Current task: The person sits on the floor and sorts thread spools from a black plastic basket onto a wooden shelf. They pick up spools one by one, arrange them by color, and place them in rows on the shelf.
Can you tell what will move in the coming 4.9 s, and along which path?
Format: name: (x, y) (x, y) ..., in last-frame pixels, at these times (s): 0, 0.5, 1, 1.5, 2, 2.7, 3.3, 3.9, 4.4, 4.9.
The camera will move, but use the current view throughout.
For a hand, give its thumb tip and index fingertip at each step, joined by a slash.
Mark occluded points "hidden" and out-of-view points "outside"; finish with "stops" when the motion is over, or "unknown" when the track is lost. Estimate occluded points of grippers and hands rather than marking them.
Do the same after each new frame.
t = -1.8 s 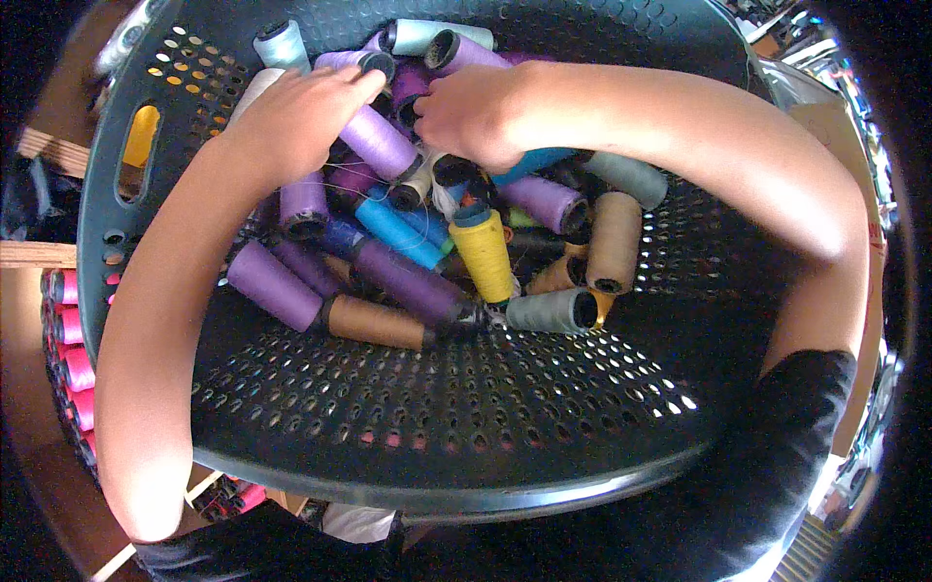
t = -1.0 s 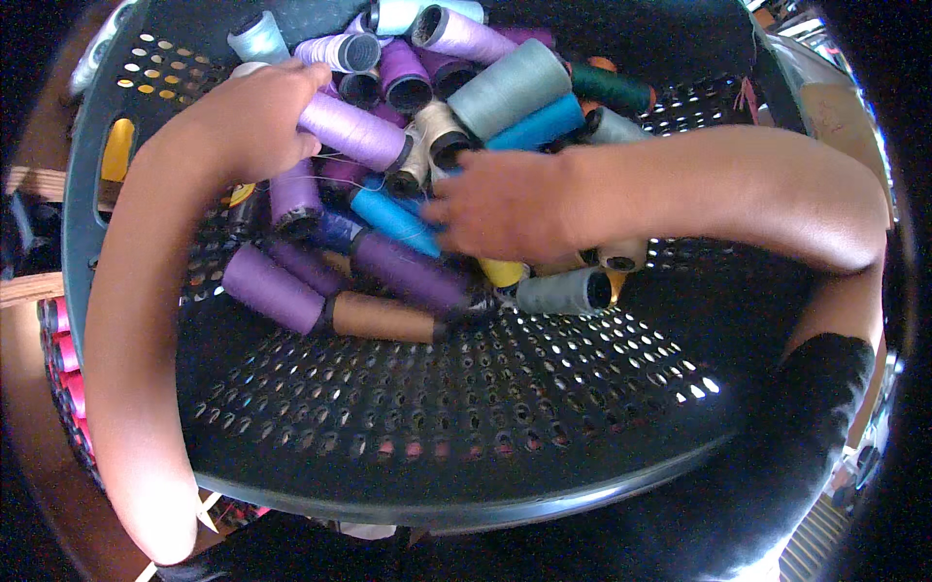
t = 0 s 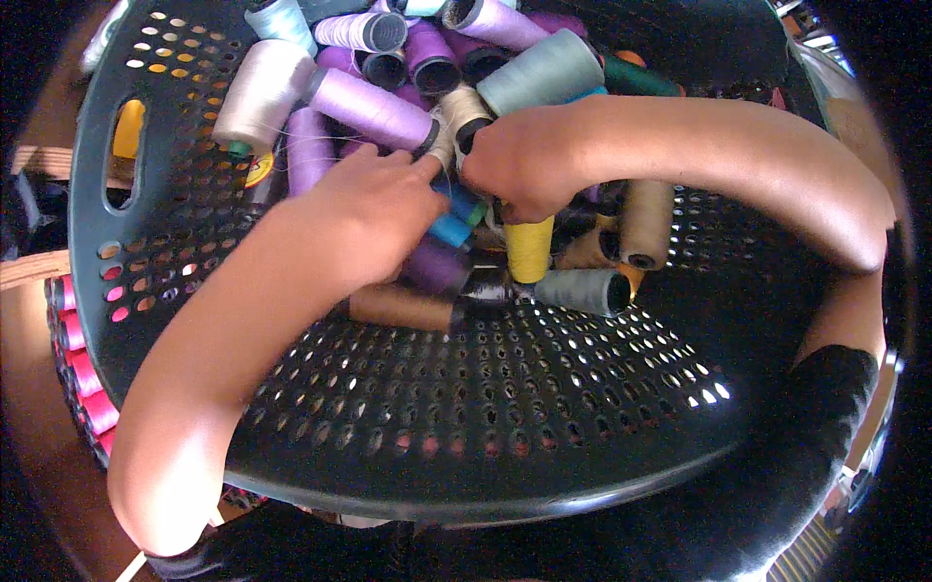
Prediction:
dark purple thread spool: (434, 265) (389, 238) (347, 213) (393, 261) stops
white thread spool with black core: hidden hidden hidden (305, 113) (230, 71) (233, 57) (165, 85) (193, 105) (247, 110) (265, 105)
beige thread spool: (467, 116) (467, 116) (467, 116) (467, 116) (467, 116) (447, 94) (422, 67) (389, 44) (624, 126) hidden
yellow thread spool: (529, 244) (559, 237) stops
left hand: (377, 252)/(410, 202) (261, 153)/(266, 87) (234, 112)/(222, 75) (259, 146)/(272, 99) (184, 120)/(192, 66) (226, 18)/outside (223, 13)/(225, 17) (246, 46)/(250, 45) (318, 70)/(299, 70) (316, 120)/(308, 73)
right hand: (521, 225)/(508, 193) (426, 278)/(365, 283) (455, 240)/(451, 227) (362, 82)/(340, 67) (456, 104)/(402, 62) (478, 133)/(444, 122) (409, 57)/(412, 34) outside (511, 91)/(510, 66) (462, 182)/(407, 171)

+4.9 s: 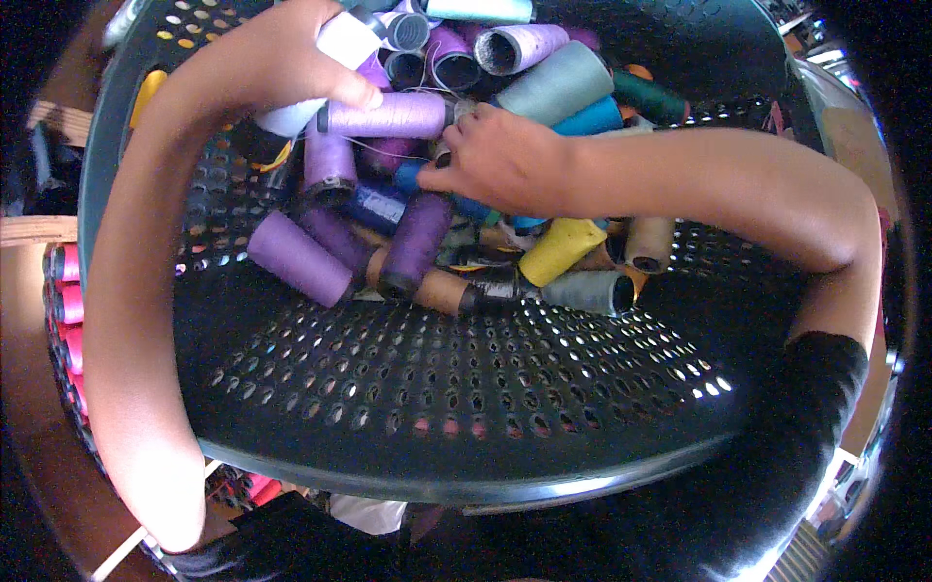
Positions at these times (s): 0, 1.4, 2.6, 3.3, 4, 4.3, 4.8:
white thread spool with black core: (310, 84) (427, 100) (355, 63) (209, 18) (274, 53) (280, 62) (322, 60)
cream thread spool: (454, 134) (458, 138) (412, 106) outside (337, 97) (338, 97) (371, 84)
pale blue-gray thread spool: (478, 7) (517, 23) (683, 172) stops
tan thread spool: hidden hidden (545, 71) (553, 78) (440, 141) (497, 166) (497, 166)
lavender-gray thread spool: hidden hidden hidden hidden (567, 79) (561, 70) (552, 57)
magenta-purple thread spool: (495, 61) (495, 61) (495, 61) (495, 61) (396, 110) (434, 101) (434, 101)
pale yellow thread spool: hidden (545, 86) (545, 86) (545, 86) (494, 101) (483, 112) (483, 112)
left hand: (358, 104)/(352, 63) (417, 125)/(426, 98) (329, 89)/(369, 39) (243, 20)/outside (281, 83)/(281, 43) (279, 100)/(291, 44) (314, 121)/(326, 80)
right hand: (481, 180)/(430, 166) (543, 77)/(549, 64) (614, 98)/(570, 52) (563, 92)/(569, 81) (426, 81)/(459, 101) (560, 85)/(552, 73) (559, 99)/(562, 92)

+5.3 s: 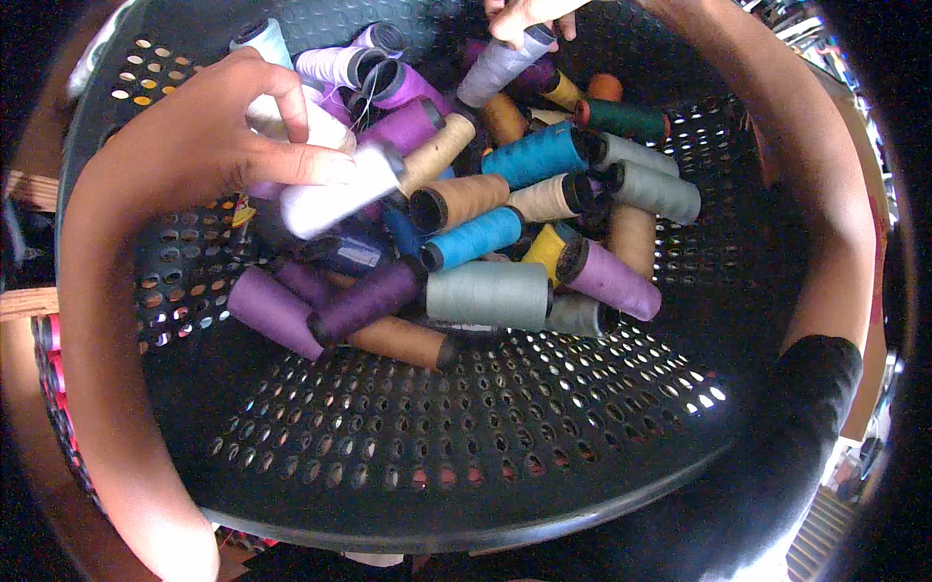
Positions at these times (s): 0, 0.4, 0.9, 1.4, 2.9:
white thread spool with black core: (341, 191) (378, 218) stops
cream thread spool: (306, 125) (312, 133) (325, 101) (295, 143) (275, 227)
lavender-gray thread spool: (502, 67) (513, 84) (479, 46) (345, 40) (126, 23)
left hand: (307, 176)/(281, 136) (279, 155)/(267, 130) (314, 95)/(295, 55) (318, 90)/(315, 42) (224, 24)/(187, 16)
right hand: (494, 49)/(518, 47) (530, 69)/(527, 63) (531, 87)/(533, 78) (494, 115)/(498, 98) (530, 92)/(479, 47)

